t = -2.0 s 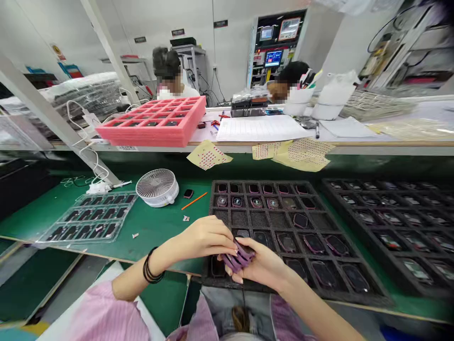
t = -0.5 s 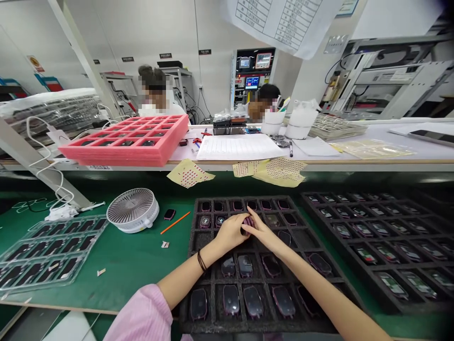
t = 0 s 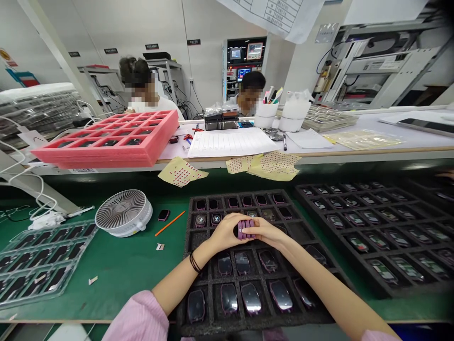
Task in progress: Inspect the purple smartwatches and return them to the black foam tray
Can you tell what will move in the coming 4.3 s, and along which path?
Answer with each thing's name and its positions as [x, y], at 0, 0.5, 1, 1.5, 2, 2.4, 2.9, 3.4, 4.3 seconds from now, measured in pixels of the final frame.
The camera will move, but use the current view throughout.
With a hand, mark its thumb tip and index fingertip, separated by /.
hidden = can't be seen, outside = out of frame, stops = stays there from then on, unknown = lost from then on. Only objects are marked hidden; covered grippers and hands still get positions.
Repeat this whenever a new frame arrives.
purple smartwatch: [240, 229] [228, 214] [231, 219] stops
purple smartwatch: [244, 229] [252, 216] [247, 219] stops
purple smartwatch: [248, 229] [256, 217] [251, 220] stops
purple smartwatch: [252, 228] [261, 218] [256, 221] stops
left hand: [252, 240]/[253, 221] [240, 217]/[232, 205] [235, 215]/[238, 208] stops
right hand: [242, 232]/[239, 227] [249, 215]/[246, 210] [245, 219]/[243, 213] stops

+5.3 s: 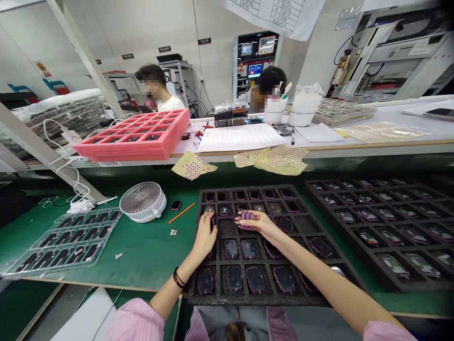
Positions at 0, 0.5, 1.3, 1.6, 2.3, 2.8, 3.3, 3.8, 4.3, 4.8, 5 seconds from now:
purple smartwatch: [243, 219] [240, 222] [228, 228] stops
purple smartwatch: [252, 220] [259, 224] [266, 227] stops
purple smartwatch: [286, 224] [286, 224] [286, 224] [284, 225] [252, 234] [239, 240] [238, 253] [219, 280] [206, 246] hidden hidden
small white SIM card: [173, 233] [173, 233] [173, 233] [172, 234] [220, 234] [234, 245] hidden hidden hidden hidden hidden
left hand: [218, 226]/[217, 213] [249, 230]/[250, 212] [215, 231]/[220, 226] [172, 235]/[174, 233] [209, 240]/[218, 239] [224, 254]/[235, 252] [230, 254]/[235, 256] [199, 245]/[200, 236] [170, 235]/[171, 232] stops
right hand: [241, 222]/[239, 214] [252, 211]/[243, 215] [278, 223]/[287, 225] [275, 225]/[286, 224] [245, 223]/[244, 228] [232, 228]/[232, 232] [227, 236]/[230, 243] [210, 267]/[213, 269] [202, 248]/[200, 245] [198, 254]/[199, 242] [196, 254]/[198, 239]

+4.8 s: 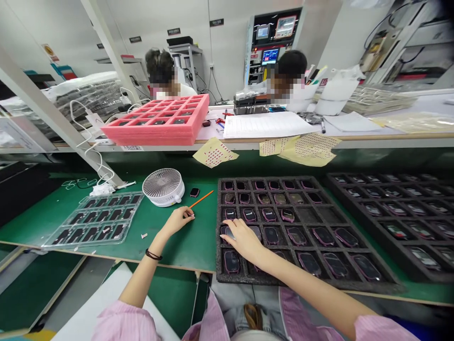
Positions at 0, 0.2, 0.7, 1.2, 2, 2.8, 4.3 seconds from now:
purple smartwatch: hidden hidden hidden [240, 224] [249, 229] [249, 230] [277, 198]
purple smartwatch: [226, 230] [227, 230] [222, 229] [237, 229] [245, 235] [247, 239] [279, 200]
small white SIM card: [192, 216] [193, 215] [199, 211] [230, 228] hidden hidden hidden
left hand: [196, 216]/[193, 216] [197, 216]/[193, 217] [200, 213]/[201, 213] [226, 232]/[230, 233] [241, 238]/[244, 240] [248, 237]/[238, 223] [276, 208]/[283, 189]
right hand: [223, 235]/[223, 224] [222, 235]/[222, 222] [216, 232]/[213, 222] [232, 214]/[225, 210] [238, 221]/[228, 210] [241, 226]/[233, 210] [280, 203]/[270, 196]

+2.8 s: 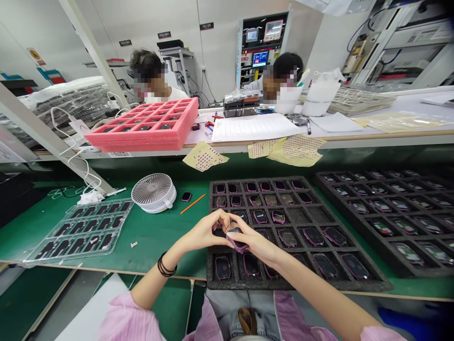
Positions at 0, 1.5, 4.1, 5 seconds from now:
purple smartwatch: [237, 237] [265, 203] [267, 198] [267, 198]
purple smartwatch: [236, 245] [270, 202] [270, 198] [270, 198]
left hand: [235, 244]/[226, 230] [266, 212]/[272, 192] unknown
right hand: [229, 234]/[222, 216] [269, 207]/[260, 200] [269, 203]/[263, 198] [269, 203]/[264, 197]

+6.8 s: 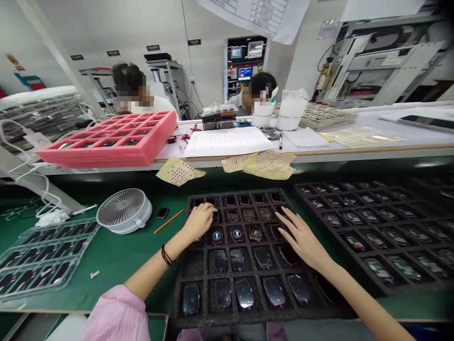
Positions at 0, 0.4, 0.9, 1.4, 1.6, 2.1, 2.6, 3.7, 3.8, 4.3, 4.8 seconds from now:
purple smartwatch: [199, 202] [196, 202] [204, 198] [209, 200] [209, 201] [207, 203] [205, 200] [172, 218] [171, 219] [171, 219] [175, 219]
orange pry stick: [169, 222] hidden hidden hidden [171, 216] [156, 224] [148, 227] [146, 224] stops
left hand: [212, 213]/[217, 212] [196, 207]/[202, 201] [206, 205]/[209, 196] [203, 204]/[204, 196] [173, 214]/[173, 214] [153, 236]/[157, 232] [152, 228]/[155, 228] [168, 223]/[174, 238] [169, 223]/[174, 238] [167, 223]/[175, 237] [168, 220]/[176, 234]
right hand: [281, 231]/[274, 213] [258, 243]/[251, 222] [207, 279]/[192, 266] [212, 248]/[203, 244] [216, 211]/[212, 212] [204, 201]/[211, 204] [202, 203]/[203, 201] [170, 208]/[173, 211] [167, 208]/[172, 212] [168, 208]/[171, 214] [172, 209]/[180, 220]

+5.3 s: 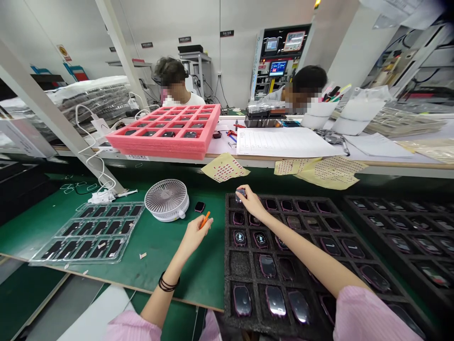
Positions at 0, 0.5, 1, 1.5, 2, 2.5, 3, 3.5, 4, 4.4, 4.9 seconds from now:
purple smartwatch: [241, 194] [236, 202] stops
purple smartwatch: [251, 202] [253, 198] [236, 215] [237, 218] [241, 218] [254, 197] [253, 202] stops
purple smartwatch: [271, 204] [271, 204] [271, 204] [271, 204] [271, 204] [271, 204] [271, 204] [252, 211] [252, 219] [253, 221] [259, 202]
orange pry stick: [204, 220] [199, 227] [231, 223] [232, 223] [232, 221] [203, 224] [197, 229] [237, 223] [245, 222] [247, 221] [223, 218]
left hand: [215, 219]/[207, 230] [205, 228]/[197, 236] [230, 223]/[233, 234] [231, 224]/[233, 238] [233, 222]/[233, 238] [212, 224]/[207, 236] [201, 229]/[197, 239] [237, 224]/[238, 234] [247, 223]/[247, 237] [249, 223]/[251, 236] [232, 217]/[227, 228]
right hand: [236, 194]/[237, 193] [247, 196]/[254, 198] [231, 206]/[232, 209] [232, 207]/[234, 213] [235, 208]/[237, 212] [250, 192]/[251, 194] [266, 199]/[271, 203] [250, 204]/[247, 204] [246, 207]/[247, 213] [247, 207]/[252, 219] [259, 199]/[257, 198]

